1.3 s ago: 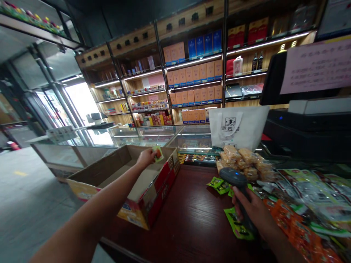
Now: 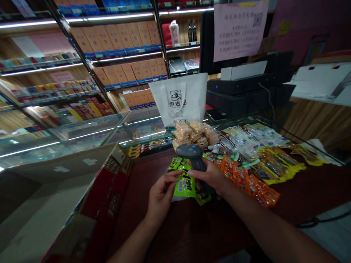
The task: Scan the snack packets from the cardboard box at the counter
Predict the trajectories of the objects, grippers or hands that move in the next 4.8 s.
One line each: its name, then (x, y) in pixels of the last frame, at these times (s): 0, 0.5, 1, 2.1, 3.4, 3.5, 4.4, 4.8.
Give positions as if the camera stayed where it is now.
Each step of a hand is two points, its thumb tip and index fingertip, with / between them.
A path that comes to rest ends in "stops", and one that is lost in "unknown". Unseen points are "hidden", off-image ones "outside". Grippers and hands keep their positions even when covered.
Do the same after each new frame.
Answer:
gray barcode scanner: (196, 161) (199, 160) (196, 162) (202, 155) (187, 174) (188, 175) (196, 164) (196, 171)
green snack packet: (185, 186) (180, 171) (178, 174) (183, 173) (155, 164) (156, 164) (185, 181) (182, 186)
left hand: (178, 182)/(178, 182) (182, 181)/(181, 175) (174, 174)/(175, 171) (175, 178)/(173, 176) (147, 166)/(147, 164) (147, 166)/(147, 164) (177, 181)/(174, 183) (155, 200)/(161, 184)
right hand: (187, 172)/(189, 166) (188, 170)/(192, 165) (186, 172)/(190, 168) (192, 165)/(194, 160) (184, 182)/(190, 188) (184, 182)/(191, 188) (191, 165)/(194, 172) (190, 171)/(195, 177)

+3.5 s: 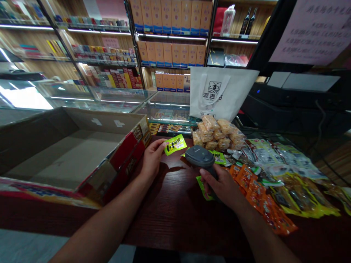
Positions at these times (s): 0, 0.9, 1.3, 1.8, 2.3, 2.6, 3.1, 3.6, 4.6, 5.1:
gray barcode scanner: (205, 165) (217, 158) (213, 165) (214, 163) (214, 162) (214, 162) (216, 156) (213, 157) (203, 164) (216, 159)
green snack packet: (175, 145) (195, 170) (191, 174) stops
green snack packet: hidden hidden hidden hidden (120, 140) (116, 108) (196, 165) (190, 161) (174, 143) (182, 150)
left hand: (168, 143)/(168, 141) (189, 167)/(185, 168) (175, 174)/(185, 163) unknown
right hand: (200, 171)/(204, 178) (213, 158)/(211, 165) (208, 163)/(209, 170) (209, 164)/(208, 172) (208, 162)/(207, 171) (208, 161)/(207, 170) (206, 161)/(208, 162) (204, 165)/(208, 165) (199, 172)/(203, 176) (208, 161)/(211, 169)

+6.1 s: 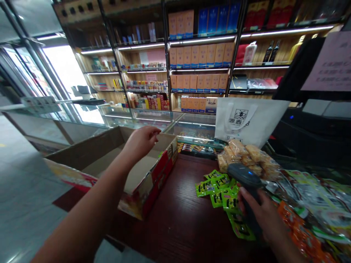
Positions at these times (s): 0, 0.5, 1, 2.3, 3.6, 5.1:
gray barcode scanner: (247, 188) (247, 186) (250, 186) (243, 183) (237, 186) (253, 183)
green snack packet: hidden hidden hidden (218, 190) (200, 162) (216, 176)
right hand: (239, 188)/(240, 197) (240, 186)/(240, 195) (239, 186)/(240, 195) (230, 194)/(235, 192) (232, 191)/(233, 200) (243, 184)/(243, 193)

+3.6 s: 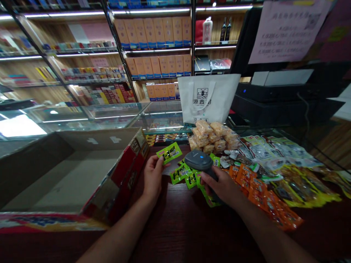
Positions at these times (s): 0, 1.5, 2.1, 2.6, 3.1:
gray barcode scanner: (203, 167) (216, 161) (218, 160) (217, 157) (219, 156)
green snack packet: (169, 153) (187, 163) (196, 165) stops
left hand: (165, 156)/(163, 158) (184, 165)/(179, 167) (140, 159)/(140, 152) (107, 194)/(101, 188) unknown
right hand: (200, 174)/(203, 181) (209, 164)/(211, 171) (212, 162)/(211, 168) (212, 160)/(212, 167) (213, 159)/(213, 166)

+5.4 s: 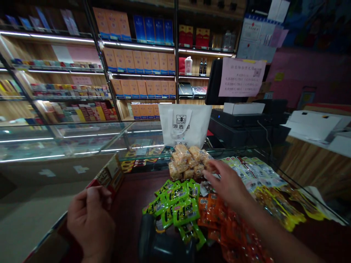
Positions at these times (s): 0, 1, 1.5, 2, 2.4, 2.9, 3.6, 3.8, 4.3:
black smartphone: hidden (211, 142) (214, 128) (212, 140) (229, 146) (262, 201) outside outside outside
right hand: (204, 173)/(204, 165) (212, 138)/(216, 136) (213, 130)/(215, 127) (213, 142)/(217, 140) (225, 155)/(239, 146) (254, 218)/(275, 196) outside unknown

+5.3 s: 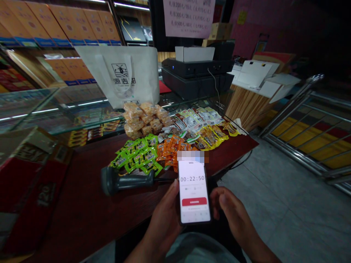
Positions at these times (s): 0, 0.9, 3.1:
black smartphone: (193, 188) (192, 185) (157, 100)
white tote bag with logo: (122, 76) (122, 76) (117, 83)
left hand: (181, 179)/(191, 177) (181, 176)/(192, 176) (67, 156)/(71, 143)
right hand: (219, 195)/(210, 202) (206, 215)/(197, 212) (124, 60)/(124, 48)

